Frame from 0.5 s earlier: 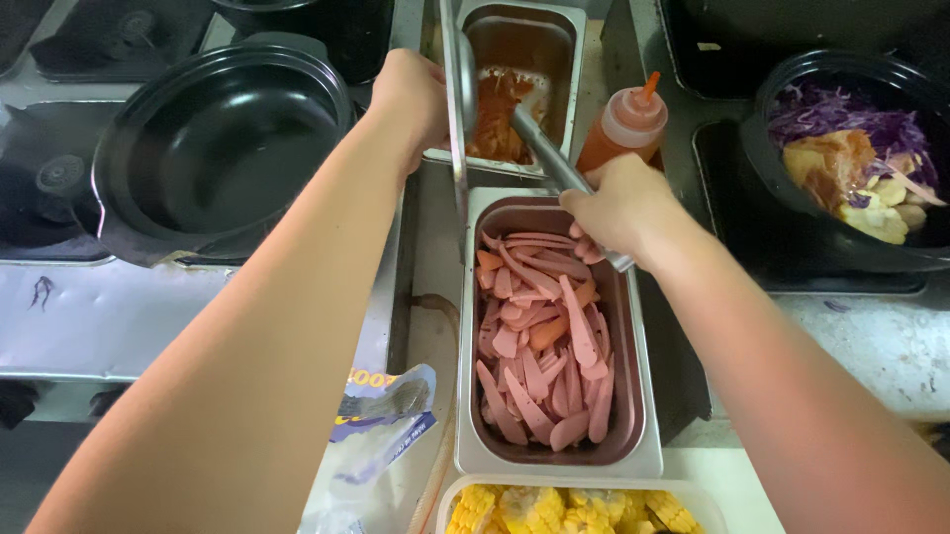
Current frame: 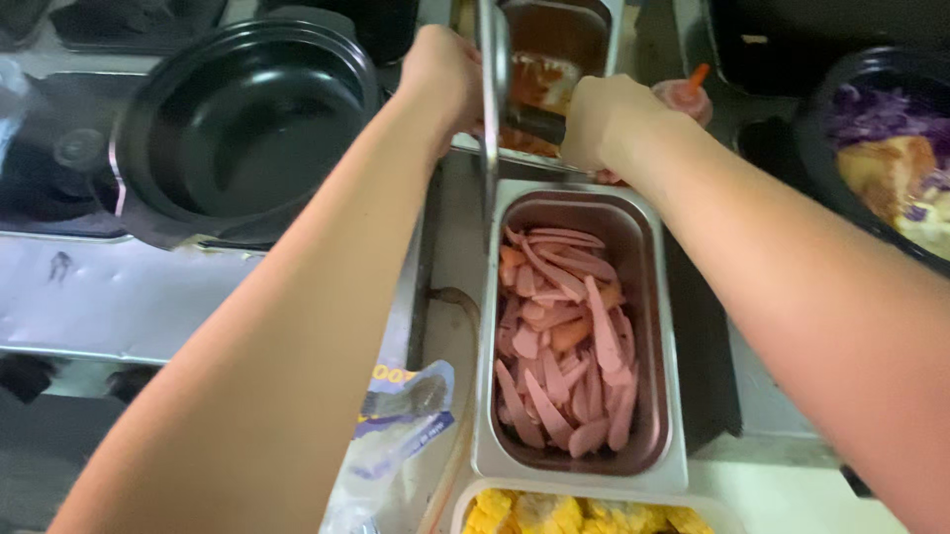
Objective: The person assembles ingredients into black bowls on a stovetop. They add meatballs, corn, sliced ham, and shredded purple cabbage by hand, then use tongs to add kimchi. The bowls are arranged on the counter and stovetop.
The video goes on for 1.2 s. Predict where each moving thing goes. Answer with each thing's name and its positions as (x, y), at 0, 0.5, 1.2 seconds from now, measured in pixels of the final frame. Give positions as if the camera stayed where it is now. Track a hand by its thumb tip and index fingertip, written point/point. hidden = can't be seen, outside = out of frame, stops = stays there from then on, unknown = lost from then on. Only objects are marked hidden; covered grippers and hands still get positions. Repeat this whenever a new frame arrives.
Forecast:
right hand: (585, 152)/(601, 160) (574, 148)/(586, 139) (572, 138)/(591, 148)

